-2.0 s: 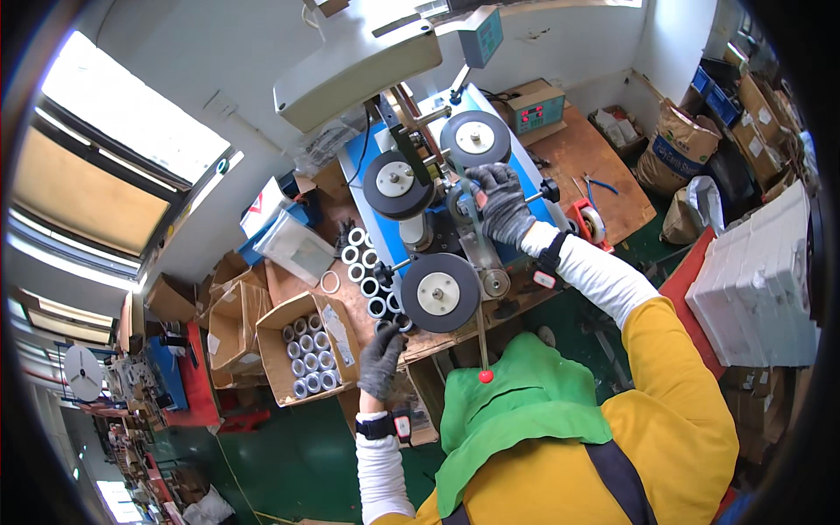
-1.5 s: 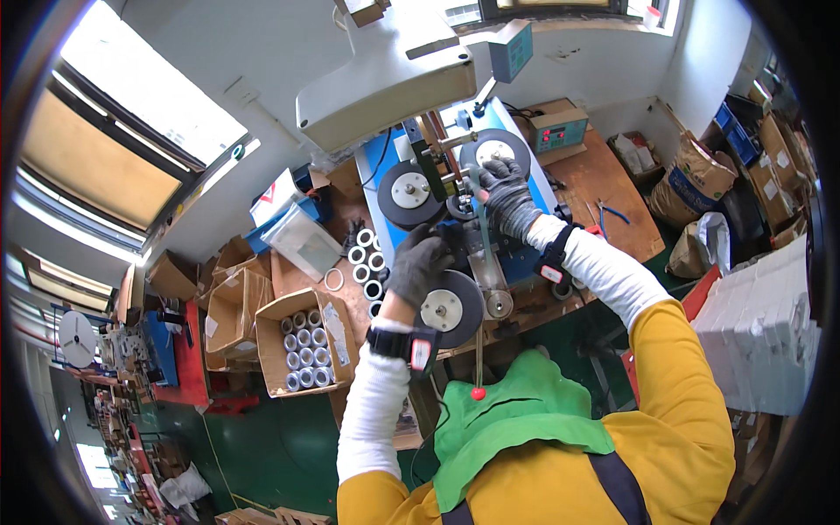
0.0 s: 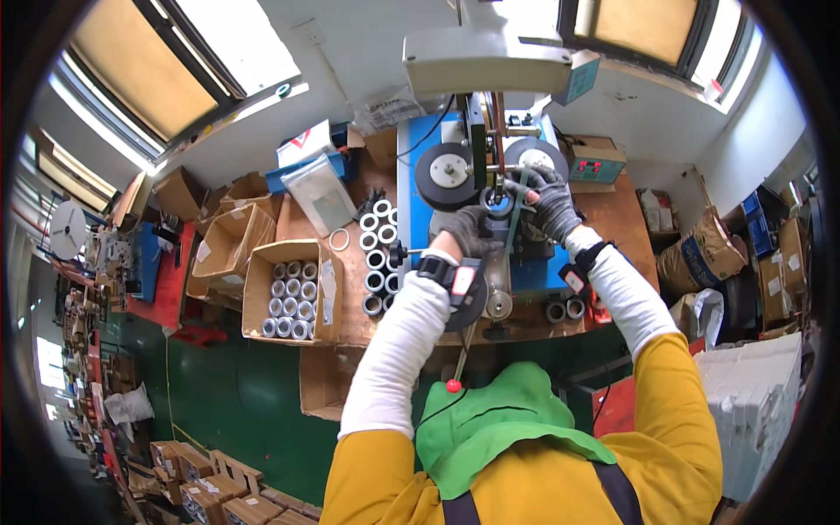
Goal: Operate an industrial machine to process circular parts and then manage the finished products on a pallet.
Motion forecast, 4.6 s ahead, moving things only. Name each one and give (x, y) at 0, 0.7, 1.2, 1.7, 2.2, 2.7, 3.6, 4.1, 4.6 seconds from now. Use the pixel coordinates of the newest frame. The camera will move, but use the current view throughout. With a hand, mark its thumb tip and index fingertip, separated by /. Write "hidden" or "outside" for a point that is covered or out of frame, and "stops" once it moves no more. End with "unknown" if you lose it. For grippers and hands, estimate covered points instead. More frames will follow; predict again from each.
roller lever with red knob: (453, 386) (453, 386) (453, 386) (458, 385) (411, 296) (406, 287) (420, 282) stops
translucent green tape strip: (516, 213) (527, 211) (529, 216) (532, 212) (532, 215) (541, 220) hidden hidden (500, 243)
left hand: (492, 212)/(499, 213) (507, 199)/(512, 208) (497, 195)/(502, 210) (456, 360)/(473, 375) (428, 284)/(424, 294) (419, 269)/(423, 269) (435, 270)/(436, 259) (505, 301)/(502, 283) (499, 241)/(498, 218)
right hand: (523, 212)/(509, 184) (529, 216)/(516, 190) (528, 212)/(518, 189) (527, 211)/(519, 185) (527, 212)/(515, 189) (554, 234)/(539, 231) (534, 286)/(523, 274) (509, 308)/(498, 281) (523, 277)/(525, 236)

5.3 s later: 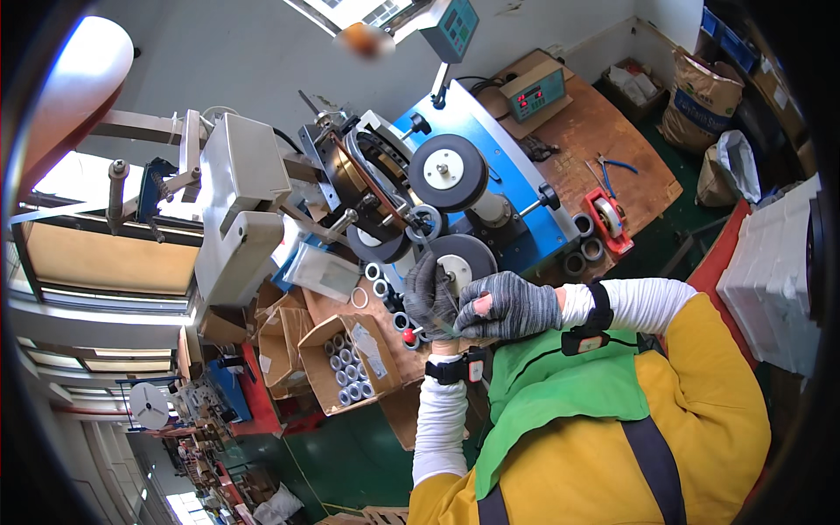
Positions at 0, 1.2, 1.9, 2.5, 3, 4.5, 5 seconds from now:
left hand: (444, 271)/(433, 259) (417, 243)/(411, 234) (417, 248)/(408, 238) (565, 303)/(559, 287) (564, 273)/(566, 263) (533, 480)/(534, 476) (529, 476)/(534, 470)
right hand: (470, 333)/(463, 323) (425, 203)/(417, 195) (407, 215)/(412, 217) (417, 205)/(408, 197) (422, 201)/(414, 193) (416, 200)/(416, 189) (412, 200)/(416, 188)

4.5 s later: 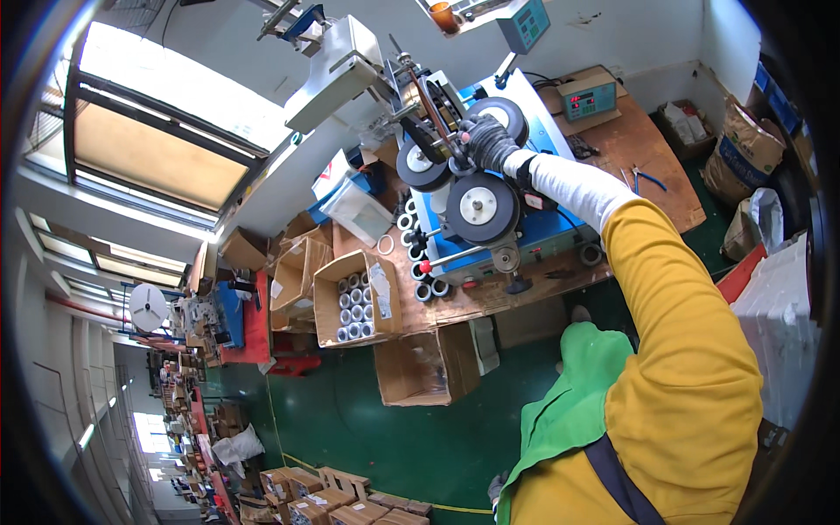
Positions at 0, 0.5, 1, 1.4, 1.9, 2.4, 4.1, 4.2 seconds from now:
left hand: (497, 475)/(499, 471) (495, 470)/(500, 466) (497, 465)/(499, 461) (494, 464)/(498, 461) (494, 464)/(498, 460) (495, 455)/(499, 452) (456, 350)/(457, 347) (455, 352)/(455, 349)
right hand: (464, 147)/(466, 139) (461, 145)/(466, 138) (463, 146)/(466, 137) (458, 144)/(466, 137) (461, 147)/(465, 136) (462, 149)/(466, 140) (619, 433)/(620, 437) (614, 440)/(615, 445)

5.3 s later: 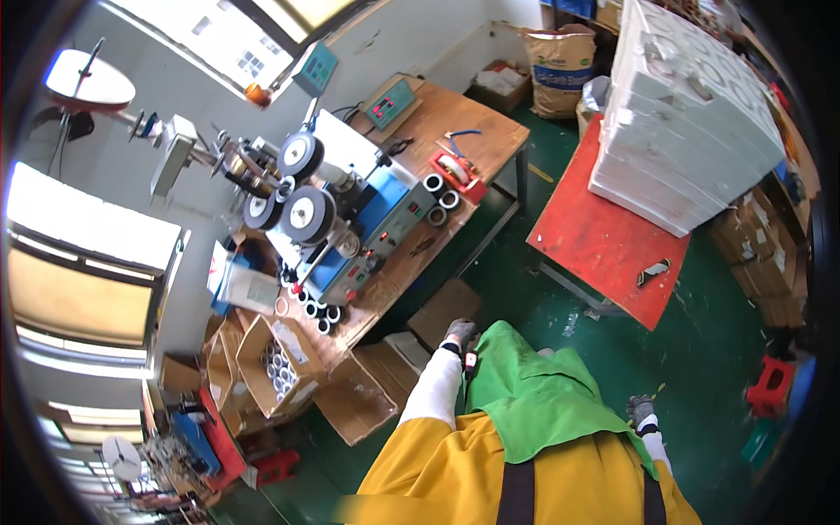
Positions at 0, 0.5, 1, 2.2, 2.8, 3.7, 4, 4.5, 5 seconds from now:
red-topped cart: (617, 230) (617, 230) (617, 230) (616, 224) (640, 259) (710, 371) (723, 407) (733, 449) (735, 486)
stack of white foam trays: (682, 125) (682, 125) (682, 125) (667, 107) (738, 148) hidden hidden hidden hidden
black and silver utility knife: (652, 272) (652, 272) (644, 267) (563, 245) stops
left hand: (475, 327)/(475, 325) (426, 327)/(429, 325) (450, 276)/(450, 275) (510, 249)/(503, 249) (506, 235)/(512, 232) (689, 261)/(675, 253) (722, 296)/(710, 288) (749, 349)/(740, 340) (756, 401)/(749, 392)
right hand: (629, 396)/(629, 399) (629, 295)/(633, 299) (625, 283)/(639, 287) (651, 292)/(659, 297) (627, 328)/(626, 345) (647, 411)/(628, 415) (663, 439)/(645, 440) (677, 472)/(664, 470) (686, 513)/(675, 513)

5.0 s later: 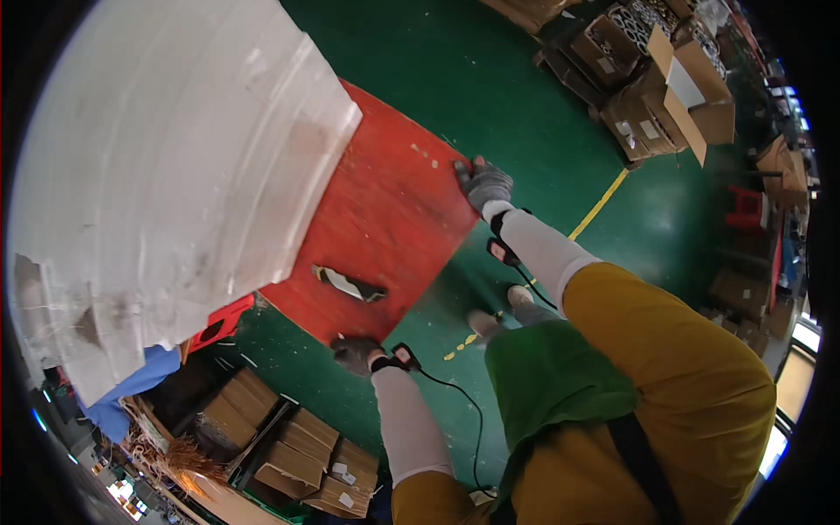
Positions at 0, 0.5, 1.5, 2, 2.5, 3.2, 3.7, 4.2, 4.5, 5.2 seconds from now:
red-topped cart: (361, 210) (299, 115) (204, 56) (182, 36) (168, 29) (165, 8) outside outside outside outside
stack of white foam trays: (171, 177) (163, 90) (138, 49) (128, 47) (127, 36) (134, 14) outside outside outside outside
left hand: (337, 339)/(351, 345) (256, 229)/(273, 243) (180, 125)/(186, 129) (154, 91)/(161, 99) (140, 73)/(146, 80) (140, 42)/(142, 49) (142, 26)/(143, 32) (144, 9)/(144, 16) (149, 0)/(149, 6) outside
right hand: (466, 166)/(483, 170) (382, 66)/(400, 75) (259, 2)/(271, 4) outside outside outside outside outside outside outside

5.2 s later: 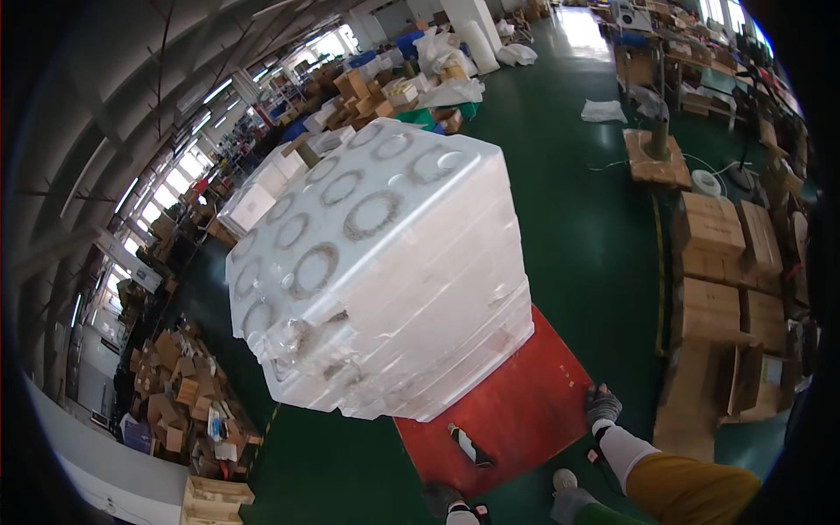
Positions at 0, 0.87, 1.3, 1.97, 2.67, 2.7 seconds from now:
red-topped cart: (496, 400) (477, 307) (476, 279) (474, 250) (469, 238) (464, 238)
stack of white foam trays: (381, 269) (438, 180) (451, 162) (439, 154) (413, 157) (409, 159)
left hand: (432, 470)/(432, 478) (408, 359)/(409, 373) (408, 325)/(409, 337) (409, 296)/(409, 309) (401, 287)/(399, 298) (399, 289)/(398, 300)
right hand: (595, 388)/(600, 394) (569, 311)/(574, 322) (565, 286)/(571, 300) (549, 249)/(556, 261) (534, 222)/(542, 231) (532, 216)/(538, 225)

